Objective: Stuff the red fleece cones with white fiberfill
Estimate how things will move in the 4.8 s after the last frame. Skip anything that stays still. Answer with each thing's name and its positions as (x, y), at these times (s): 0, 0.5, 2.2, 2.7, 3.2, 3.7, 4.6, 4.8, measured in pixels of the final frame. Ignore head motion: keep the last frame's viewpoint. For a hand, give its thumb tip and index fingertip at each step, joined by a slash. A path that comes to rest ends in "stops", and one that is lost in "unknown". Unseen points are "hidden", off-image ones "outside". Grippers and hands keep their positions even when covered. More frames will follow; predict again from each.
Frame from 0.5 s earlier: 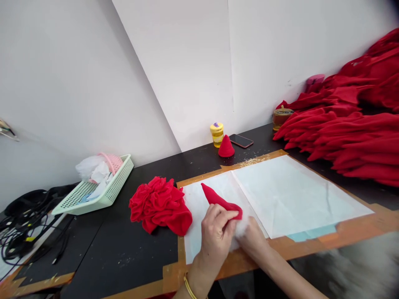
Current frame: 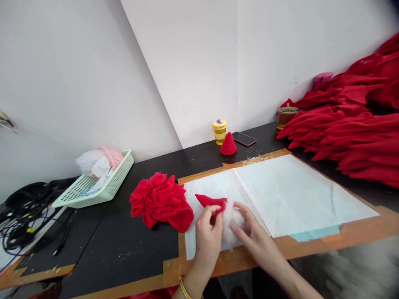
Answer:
red fleece cone: (212, 205) (215, 210) (217, 225) (208, 223) (214, 224) (219, 219) (221, 220) (224, 218)
white fiberfill wad: (231, 225) hidden hidden (225, 241) (227, 242) (224, 249) hidden hidden
left hand: (218, 214)/(224, 210) (231, 223)/(238, 227) (229, 220)/(221, 209) (213, 215)/(208, 209) (209, 211)/(213, 208) (217, 213)/(214, 206) (225, 224)/(216, 205) (225, 221)/(221, 204)
right hand: (233, 221)/(229, 205) (223, 225)/(222, 235) (225, 222)/(228, 229) (229, 220)/(221, 213) (226, 215)/(219, 205) (238, 219)/(237, 222) (242, 235)/(236, 221) (242, 229)/(251, 229)

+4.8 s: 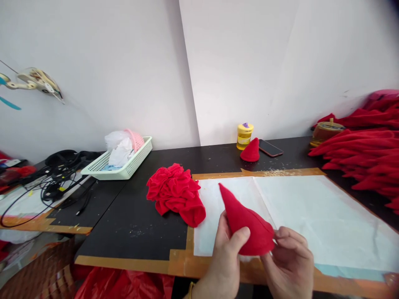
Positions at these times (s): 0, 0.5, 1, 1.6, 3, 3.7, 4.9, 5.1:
red fleece cone: (246, 224) (238, 219) (242, 223) (236, 237) (245, 246) (246, 237) (236, 216) (237, 215)
white fiberfill wad: hidden (249, 257) hidden hidden hidden hidden (247, 239) (254, 239)
left hand: (248, 228)/(242, 209) (245, 226)/(238, 205) (254, 231)/(237, 207) (233, 222)/(225, 206) (242, 237)/(240, 220) (238, 223)/(228, 209) (234, 204)/(233, 201) (235, 205)/(236, 207)
right hand: (264, 241)/(276, 243) (256, 242)/(247, 228) unknown

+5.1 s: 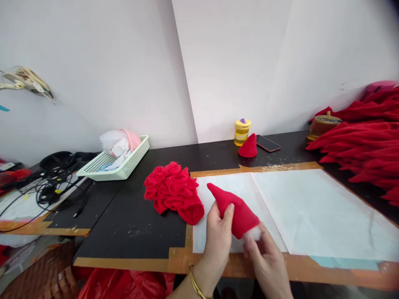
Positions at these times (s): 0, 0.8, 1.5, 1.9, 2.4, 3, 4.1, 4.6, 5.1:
red fleece cone: (235, 212) (238, 215) (232, 217) (231, 216) (212, 211) (226, 210) (229, 209) (228, 212) (238, 203)
white fiberfill wad: (252, 235) hidden hidden hidden (222, 216) (234, 221) (232, 216) (232, 221) (241, 206)
white fiberfill wad: hidden hidden hidden hidden hidden hidden outside outside (377, 239)
left hand: (233, 202)/(233, 203) (237, 210)/(229, 197) (224, 207)/(217, 196) (223, 205)/(217, 195) (205, 196)/(212, 194) (227, 204)/(224, 192) (227, 200)/(228, 194) (226, 202)/(226, 194) (230, 189)/(234, 188)
right hand: (245, 234)/(244, 234) (242, 240)/(234, 223) (247, 229)/(239, 228) (244, 230)/(235, 224) (254, 232)/(250, 217) outside outside unknown

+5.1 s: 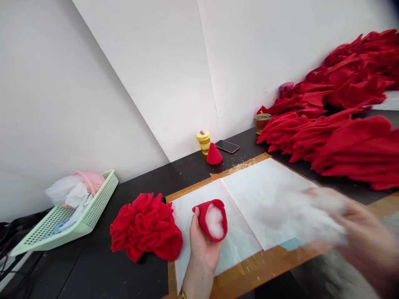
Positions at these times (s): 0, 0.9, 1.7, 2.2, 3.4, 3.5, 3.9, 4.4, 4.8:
red fleece cone: (211, 219) (201, 215) (205, 216) (200, 219) (192, 244) (189, 244) (192, 244) (190, 240) (187, 240)
white fiberfill wad: (309, 216) (326, 172) (220, 237) (212, 227) hidden hidden (208, 246) (209, 252) (200, 244)
left hand: (201, 207)/(206, 204) (242, 212)/(238, 185) (203, 222)/(202, 208) (206, 233)/(211, 216) (199, 233)/(188, 221) (194, 231)/(186, 223) (194, 230)/(193, 226) (191, 232)/(188, 225) (186, 228)/(191, 223)
right hand: (287, 205)/(280, 196) (284, 196)/(278, 190) (228, 242)/(219, 230) (223, 225)/(211, 220) (207, 258)/(206, 222) (209, 253)/(207, 220) (216, 247)/(206, 241) (213, 265)/(200, 254) (223, 256)/(211, 242)

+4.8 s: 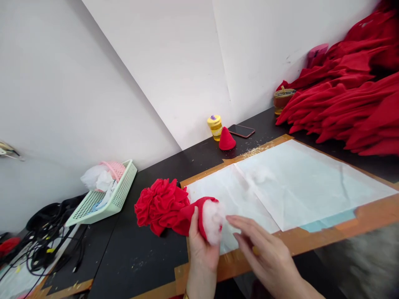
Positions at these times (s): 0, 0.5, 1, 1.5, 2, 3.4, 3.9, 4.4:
red fleece cone: (201, 218) (202, 220) (206, 220) (207, 219) (221, 221) (228, 219) (232, 216) (232, 218)
white fiberfill wad: (213, 221) (219, 226) (224, 228) (228, 236) (232, 228) (239, 239) (235, 227) (229, 226)
left hand: (200, 208)/(204, 203) (207, 212)/(217, 208) (210, 210)/(218, 206) (218, 212)/(219, 205) (222, 212)/(227, 208) (233, 221)/(240, 215) (219, 225)/(222, 227) (228, 227)/(228, 212)
right hand: (237, 232)/(224, 219) (226, 236)/(215, 231) (234, 228)/(220, 215) (238, 231)/(220, 221) (240, 222)/(226, 196) (248, 219)/(236, 212) (246, 220)/(245, 211) (241, 222)/(241, 215)

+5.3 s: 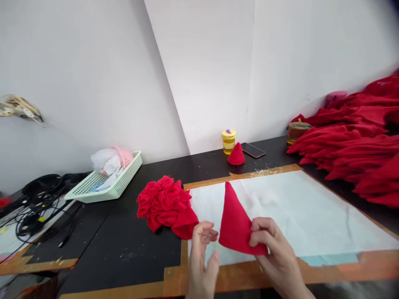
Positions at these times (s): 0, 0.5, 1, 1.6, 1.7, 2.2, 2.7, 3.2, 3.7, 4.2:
red fleece cone: (238, 226) (211, 227) (207, 235) (210, 221) (211, 222) (219, 218) (221, 230) (213, 215) (214, 224) (203, 233)
left hand: (218, 240)/(214, 227) (192, 213)/(213, 207) (199, 232)/(213, 218) (208, 226)/(206, 215) (206, 224)/(206, 214) (216, 228)/(211, 221) (216, 232)/(213, 222) (207, 219)/(200, 207) (216, 247)/(211, 226) (176, 240)/(187, 217)
right hand: (248, 237)/(245, 243) (254, 236)/(247, 220) (218, 254)/(214, 236) (229, 248)/(222, 249) (239, 229)/(233, 222) (219, 219)/(216, 225) (218, 218)/(222, 227) (233, 225)/(226, 206) (230, 229)/(230, 228) (218, 234)/(221, 245)

